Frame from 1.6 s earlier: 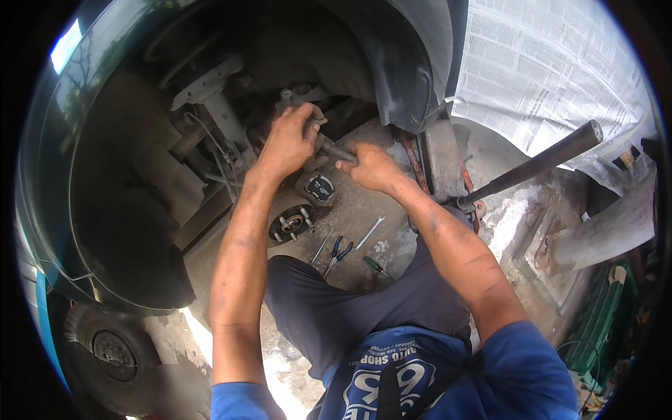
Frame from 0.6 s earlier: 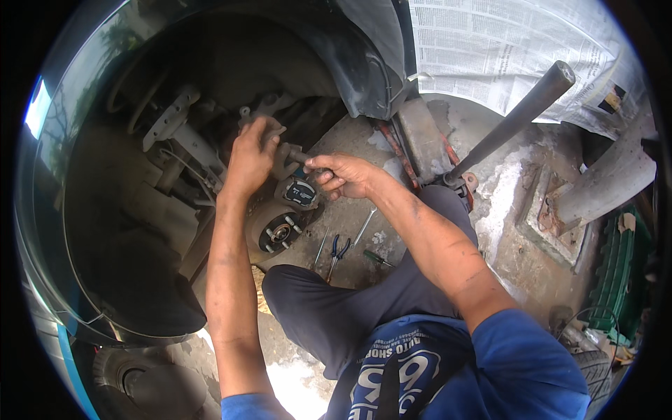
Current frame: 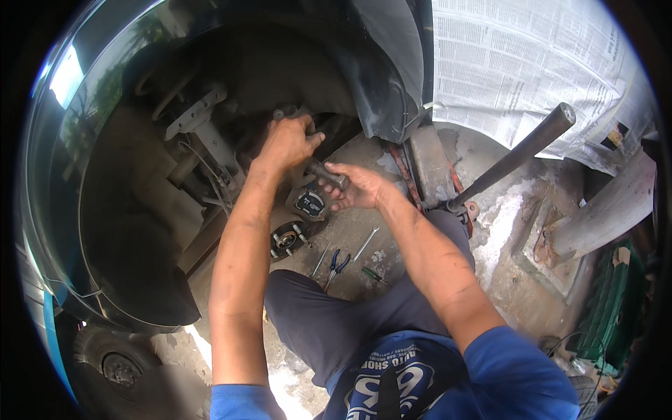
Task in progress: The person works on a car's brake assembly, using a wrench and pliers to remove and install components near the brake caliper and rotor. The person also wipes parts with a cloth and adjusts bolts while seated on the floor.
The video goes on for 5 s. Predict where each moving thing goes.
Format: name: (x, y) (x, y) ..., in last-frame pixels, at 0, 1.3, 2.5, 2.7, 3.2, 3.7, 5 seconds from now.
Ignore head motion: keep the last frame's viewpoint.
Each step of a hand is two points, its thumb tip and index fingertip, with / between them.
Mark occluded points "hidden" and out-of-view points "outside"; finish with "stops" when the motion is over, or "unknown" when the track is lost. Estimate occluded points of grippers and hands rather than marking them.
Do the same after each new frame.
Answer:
metal puller tool with threaded bolt: (319, 170) (315, 170) (322, 169) (316, 169) (312, 166) (310, 168) (373, 271)
left hand: (319, 141)/(314, 132) (301, 154)/(305, 149) (304, 154)/(306, 148) (302, 154)/(304, 149) (299, 150)/(303, 146) (297, 152)/(301, 145) (324, 151)/(334, 145)
right hand: (327, 172)/(324, 180) (327, 190)/(327, 175) (341, 171)/(338, 188) (325, 181)/(329, 186) (325, 181)/(322, 194) (323, 174)/(326, 187) (350, 228)/(355, 222)

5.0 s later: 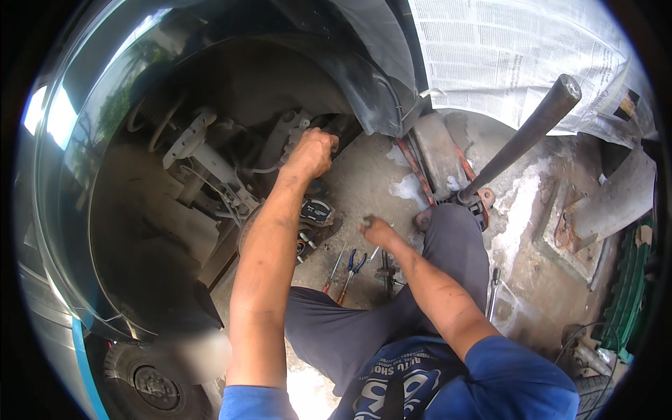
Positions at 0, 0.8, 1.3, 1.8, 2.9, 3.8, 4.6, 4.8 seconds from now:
metal puller tool with threaded bolt: (386, 272) (386, 272) (386, 272) (386, 272) (398, 262) (362, 235) (364, 240) (379, 235)
left hand: (324, 154)/(334, 146) (359, 201)/(366, 192) (374, 268)/(373, 265) (380, 240)/(379, 233) (286, 164)/(277, 154) (356, 222)/(387, 219) (371, 223)/(391, 218) (400, 231)/(398, 225)
right hand: (365, 226)/(371, 218) (398, 219)/(397, 217) (397, 259)/(400, 254) (423, 279)/(425, 276) (394, 282)/(400, 285) (380, 249)/(372, 254) (387, 254)/(391, 249) (394, 259)/(396, 252)

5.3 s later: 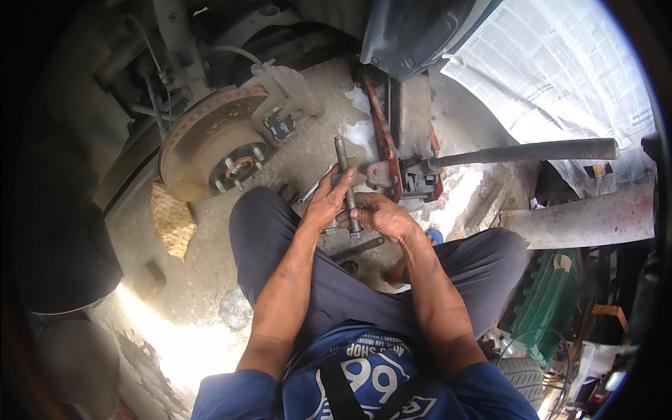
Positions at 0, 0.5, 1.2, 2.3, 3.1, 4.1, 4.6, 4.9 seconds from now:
metal puller tool with threaded bolt: (348, 184) (348, 181) (345, 182) (344, 185) (344, 181) (327, 171) (342, 168) (329, 162)
left hand: (356, 170)/(354, 161) (349, 173)/(351, 163) (351, 171)/(352, 164) (341, 163)/(351, 160) (333, 154)/(350, 155) (303, 148)/(332, 151) (328, 156)/(343, 159) (315, 155)/(323, 157)
right hand: (347, 213)/(345, 208) (345, 213)/(354, 204) (339, 214)/(341, 208) (341, 220)/(352, 211) (334, 221)/(342, 215) (332, 209)/(342, 208) (355, 190)/(361, 202) (338, 184)/(352, 193)

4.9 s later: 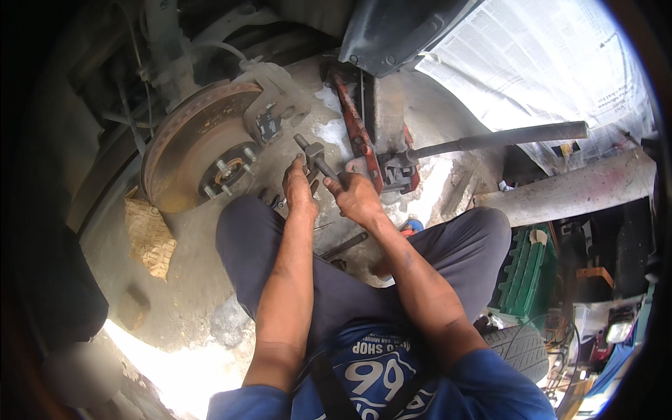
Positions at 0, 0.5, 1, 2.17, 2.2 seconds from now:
metal puller tool with threaded bolt: (317, 160) (300, 144) (308, 152) (349, 238) (349, 237)
left hand: (297, 155)/(304, 157) (306, 142)/(312, 145) (300, 140)/(305, 145) (335, 235)/(327, 236) (338, 234)/(329, 235)
right hand: (326, 181)/(339, 189) (313, 168)/(320, 161) (317, 157)/(323, 150) (311, 186)/(306, 181) (311, 193)/(307, 187)

